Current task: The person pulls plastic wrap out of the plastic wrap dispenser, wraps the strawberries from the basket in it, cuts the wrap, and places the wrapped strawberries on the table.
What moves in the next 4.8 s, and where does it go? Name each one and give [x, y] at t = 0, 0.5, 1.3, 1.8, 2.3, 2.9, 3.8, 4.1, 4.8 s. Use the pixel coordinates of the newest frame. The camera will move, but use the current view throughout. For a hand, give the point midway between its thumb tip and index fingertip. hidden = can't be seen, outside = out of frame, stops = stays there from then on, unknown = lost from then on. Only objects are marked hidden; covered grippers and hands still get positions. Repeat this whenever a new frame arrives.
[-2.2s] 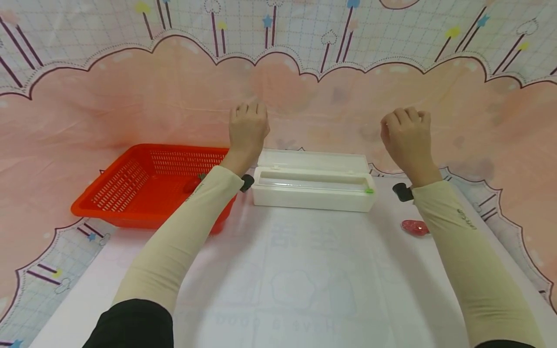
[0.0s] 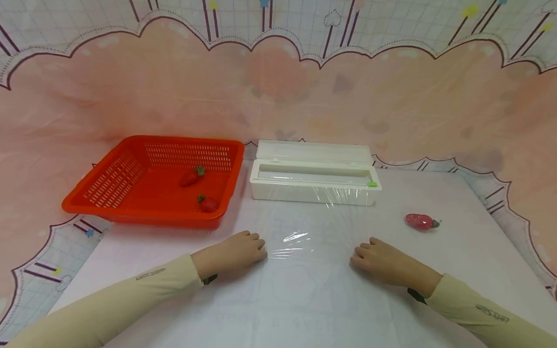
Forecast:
red strawberry with green leaves: [191, 178] [191, 178] [191, 178] [191, 178] [191, 178] [192, 176] [211, 178] [211, 176] [205, 156]
left hand: [254, 261] [240, 268] [216, 182] [190, 152] [176, 153] [190, 170] [209, 178] [211, 178] [201, 157]

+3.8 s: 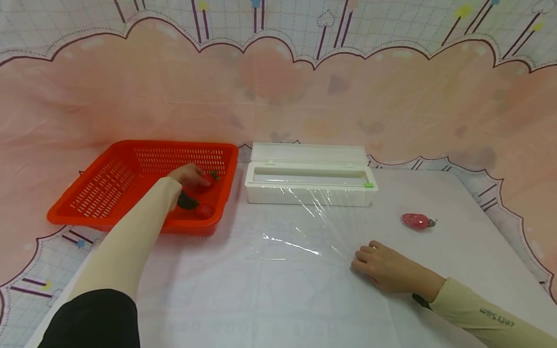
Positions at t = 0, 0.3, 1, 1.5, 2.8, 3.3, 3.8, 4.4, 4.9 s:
clear plastic wrap sheet: [305, 227] [305, 228] [305, 227] [305, 227] [306, 227] [311, 223] [314, 221] stops
red strawberry with green leaves: [205, 182] [204, 180] [198, 160] [202, 150] [281, 199] [305, 226] [314, 242] [320, 245] [319, 245]
left hand: [202, 182] [204, 181] [193, 161] [199, 148] [277, 198] [300, 223] [308, 239] [314, 243] [314, 242]

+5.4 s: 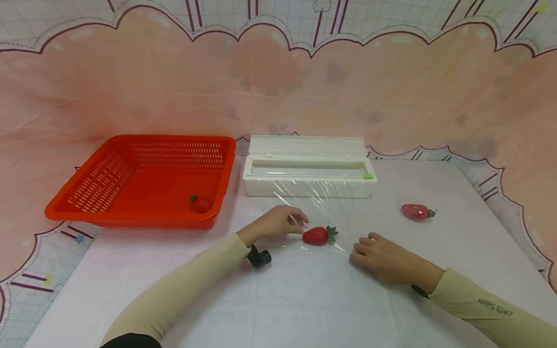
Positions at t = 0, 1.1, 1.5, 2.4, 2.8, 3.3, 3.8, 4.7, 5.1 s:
left hand: [299, 229] [248, 247] [247, 252] [248, 233] [248, 232] [289, 233] [304, 237] [305, 231] [305, 230]
right hand: [353, 265] [354, 260] [356, 254] [354, 236] [352, 235] [321, 239] [316, 236] [315, 231] [319, 223]

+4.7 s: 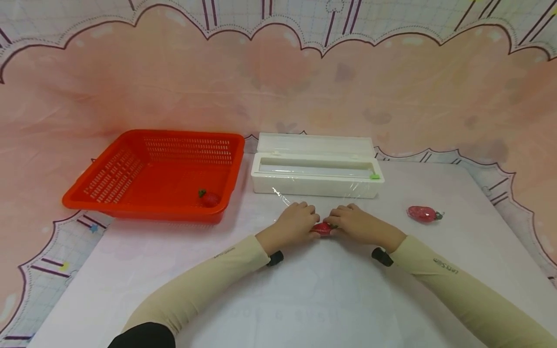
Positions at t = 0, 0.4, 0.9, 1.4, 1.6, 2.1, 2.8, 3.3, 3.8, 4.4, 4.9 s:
clear plastic wrap sheet: [318, 204] [319, 204] [318, 202] [318, 201] [319, 201] [318, 199] [319, 198] [319, 196] stops
red strawberry with green leaves: [323, 229] [323, 226] [318, 223] [320, 222] [321, 219] [319, 216] [323, 213] [325, 210] [324, 210] [324, 208] [324, 204]
left hand: [311, 229] [312, 228] [312, 226] [308, 217] [306, 219] [304, 216] [306, 211] [308, 209] [309, 207] [310, 210] [311, 202]
right hand: [321, 229] [325, 222] [318, 227] [319, 223] [319, 221] [318, 216] [321, 214] [327, 211] [328, 210] [325, 209] [321, 204]

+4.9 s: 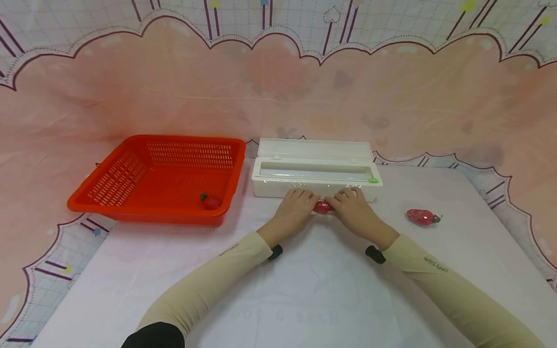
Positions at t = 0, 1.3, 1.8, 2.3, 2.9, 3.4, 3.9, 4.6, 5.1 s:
right hand: [321, 207] [322, 199] [322, 200] [319, 201] [319, 203] [318, 205] [316, 205] [328, 201] [353, 182]

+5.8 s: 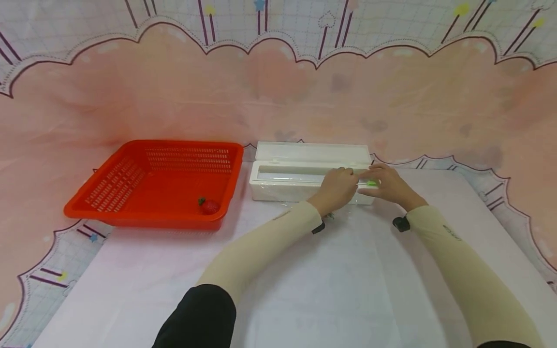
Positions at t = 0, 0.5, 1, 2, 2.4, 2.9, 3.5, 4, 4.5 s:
green slide cutter: [371, 183] [372, 183] [371, 183] [339, 181] [325, 181] [311, 181] [294, 180] hidden hidden
left hand: [349, 184] [363, 182] [361, 183] [331, 181] [318, 179] [301, 177] [286, 176] [287, 177] [280, 177]

